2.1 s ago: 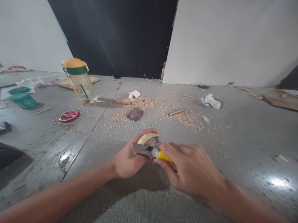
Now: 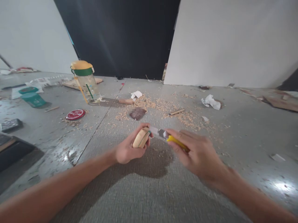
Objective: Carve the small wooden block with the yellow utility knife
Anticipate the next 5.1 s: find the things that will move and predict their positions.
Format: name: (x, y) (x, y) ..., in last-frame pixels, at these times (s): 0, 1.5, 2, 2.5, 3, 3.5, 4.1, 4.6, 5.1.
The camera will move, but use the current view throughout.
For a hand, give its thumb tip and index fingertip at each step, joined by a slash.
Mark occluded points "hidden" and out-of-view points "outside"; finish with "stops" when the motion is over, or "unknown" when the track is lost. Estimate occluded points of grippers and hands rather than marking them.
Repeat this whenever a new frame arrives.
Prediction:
small wooden block with teal markings: (142, 138) (142, 135) (145, 137) (142, 138) (145, 139) (143, 137) (148, 142) (147, 139) (145, 139)
yellow utility knife: (170, 138) (166, 145) (157, 150) (167, 142) (156, 152) (164, 143) (157, 153) (159, 148) (168, 137)
left hand: (147, 155)/(153, 130) (149, 152)/(153, 127) (149, 157)/(155, 130) (149, 155)/(153, 131) (149, 160)/(156, 133) (148, 154)/(154, 129) (153, 162)/(160, 134) (148, 157)/(158, 130) (150, 156)/(157, 128)
right hand: (173, 141)/(166, 131) (166, 148)/(160, 138) (157, 154)/(151, 143) (166, 144)/(162, 135) (154, 156)/(151, 147) (163, 146)/(160, 137) (154, 157)/(153, 149) (157, 152)/(154, 142) (167, 142)/(165, 134)

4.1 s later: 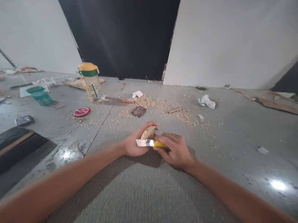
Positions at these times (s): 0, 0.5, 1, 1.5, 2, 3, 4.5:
small wooden block with teal markings: (149, 134) (148, 132) (146, 132) (148, 130) (149, 130) (147, 131) (145, 130)
yellow utility knife: (156, 144) (158, 140) (166, 131) (157, 141) (156, 141) (172, 124) (171, 128)
left hand: (153, 151)/(159, 127) (149, 147)/(158, 124) (150, 146)/(156, 123) (153, 145)/(158, 122) (154, 143)/(157, 122) (151, 141)/(155, 122) (149, 131)/(151, 127)
right hand: (154, 147)/(153, 140) (156, 142)/(154, 135) (165, 135)/(164, 129) (157, 144)/(154, 138) (156, 145)/(153, 137) (171, 129)/(168, 124) (168, 131)/(166, 127)

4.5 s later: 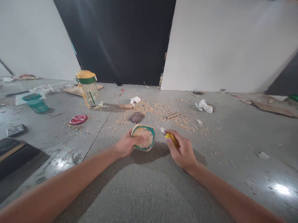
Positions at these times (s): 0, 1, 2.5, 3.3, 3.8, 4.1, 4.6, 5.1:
small wooden block with teal markings: (143, 138) (142, 141) (142, 142) (143, 144) stops
yellow utility knife: (169, 136) (162, 146) (164, 148) (165, 149) (170, 139) (170, 142) (166, 147) (180, 131)
left hand: (148, 139)/(149, 134) (146, 140)/(147, 137) (146, 142)/(147, 138) (147, 144)/(147, 141) (147, 147)/(148, 145) (148, 145)/(147, 143) (148, 145)/(149, 142) (148, 148)/(149, 146)
right hand: (167, 139)/(165, 134) (162, 149)/(159, 142) (163, 152)/(160, 145) (165, 153)/(161, 145) (172, 142)/(168, 135) (170, 145)/(166, 139) (166, 151)/(162, 143) (177, 136)/(175, 130)

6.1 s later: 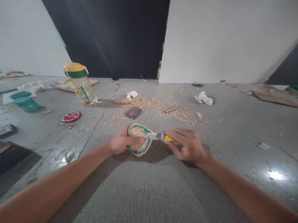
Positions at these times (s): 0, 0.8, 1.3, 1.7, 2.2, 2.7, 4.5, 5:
small wooden block with teal markings: (139, 139) (140, 138) (139, 142) (138, 142) (143, 143) (139, 146) (136, 144) (133, 143)
yellow utility knife: (168, 138) (164, 143) (159, 147) (171, 131) (158, 146) (154, 153) (151, 155) (153, 150)
left hand: (145, 140)/(146, 136) (143, 135)/(145, 129) (140, 121)/(138, 136) (139, 120)/(136, 135) (139, 126)/(141, 134) (139, 124)/(138, 137) (138, 125)/(138, 134) (137, 124)/(136, 132)
right hand: (166, 142)/(163, 135) (163, 147)/(158, 141) (159, 151)/(154, 144) (169, 136)/(166, 129) (158, 149)/(154, 143) (153, 158)/(150, 151) (150, 160)/(148, 153) (151, 154)/(150, 147)

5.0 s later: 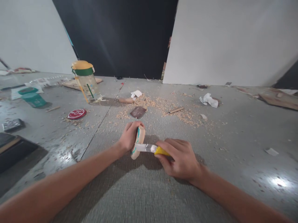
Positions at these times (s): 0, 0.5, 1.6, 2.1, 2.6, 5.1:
small wooden block with teal markings: (138, 142) (138, 145) (138, 145) (141, 146) (139, 146) (124, 128)
yellow utility knife: (158, 150) (159, 149) (164, 143) (160, 152) (166, 140) hidden
left hand: (142, 123)/(141, 131) (143, 126)/(142, 136) (144, 125)/(142, 136) (145, 127)/(143, 136) (142, 125)/(140, 134) (129, 122)/(135, 125)
right hand: (156, 154)/(155, 147) (158, 155)/(155, 148) (165, 148)/(162, 142) (158, 158)/(155, 151) (167, 144)/(164, 137) unknown

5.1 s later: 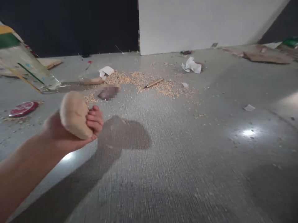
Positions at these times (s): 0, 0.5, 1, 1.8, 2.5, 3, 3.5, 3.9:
small wooden block with teal markings: (76, 115) (83, 113) (87, 110) (93, 106) (91, 113) (95, 108) (91, 112) (87, 116)
yellow utility knife: hidden hidden (151, 72) (126, 104) (122, 112) (130, 105) (120, 113) (118, 116)
left hand: (86, 107)/(90, 108) (90, 102)/(98, 104) unknown

